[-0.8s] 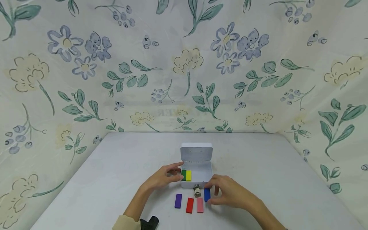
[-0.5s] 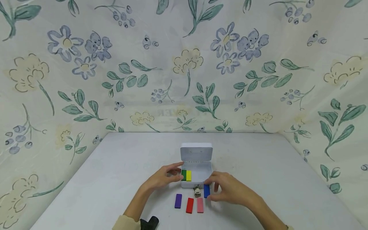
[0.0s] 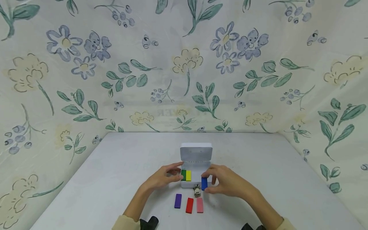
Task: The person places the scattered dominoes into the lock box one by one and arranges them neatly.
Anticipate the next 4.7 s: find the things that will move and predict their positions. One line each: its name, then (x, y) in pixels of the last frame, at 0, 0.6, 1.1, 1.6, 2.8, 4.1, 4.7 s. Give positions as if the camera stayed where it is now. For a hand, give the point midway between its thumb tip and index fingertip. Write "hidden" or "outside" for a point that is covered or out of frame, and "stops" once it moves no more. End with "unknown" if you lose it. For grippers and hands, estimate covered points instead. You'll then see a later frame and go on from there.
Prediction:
blue domino: (204, 183) (201, 179) (199, 173) (198, 172) (195, 175) stops
right hand: (199, 186) (196, 180) (195, 174) (194, 173) (189, 175) stops

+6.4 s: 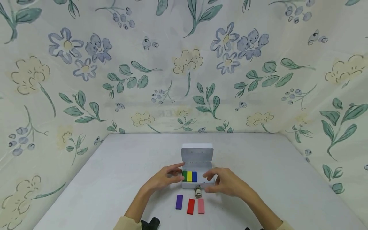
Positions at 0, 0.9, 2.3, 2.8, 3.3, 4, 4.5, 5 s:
pink domino: (201, 206) (201, 206) (201, 206) (201, 206) (201, 206) (201, 206) (203, 204) (205, 193)
right hand: (200, 185) (200, 191) (199, 206) (198, 208) (198, 208) (198, 208) (199, 205) (202, 194)

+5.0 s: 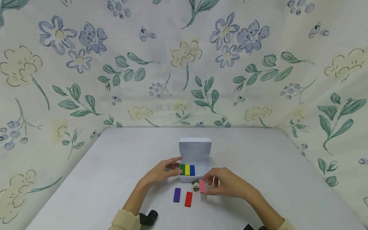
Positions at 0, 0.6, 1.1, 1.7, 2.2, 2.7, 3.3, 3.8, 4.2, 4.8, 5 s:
pink domino: (202, 187) (201, 168) (200, 163) (199, 164) (197, 166) (197, 169) stops
right hand: (200, 188) (198, 170) (198, 165) (196, 165) (194, 168) (195, 170) (194, 170) (195, 171) (194, 171) (196, 167) (196, 166)

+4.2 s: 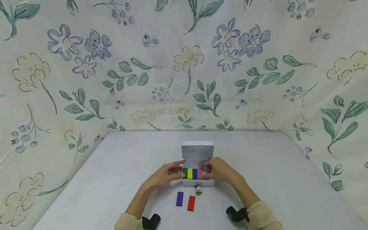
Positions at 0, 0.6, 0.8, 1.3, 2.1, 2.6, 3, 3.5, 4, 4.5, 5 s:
right hand: (197, 174) (199, 170) (199, 170) (200, 174) (196, 187) (194, 196) (192, 199) (189, 203) stops

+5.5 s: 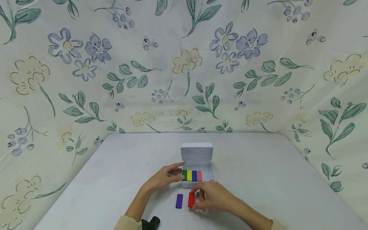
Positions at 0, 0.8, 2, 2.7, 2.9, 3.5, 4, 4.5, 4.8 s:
red domino: (191, 200) (197, 186) (202, 174) (203, 170) (203, 170) (204, 171) (204, 172) stops
right hand: (189, 202) (195, 187) (199, 176) stops

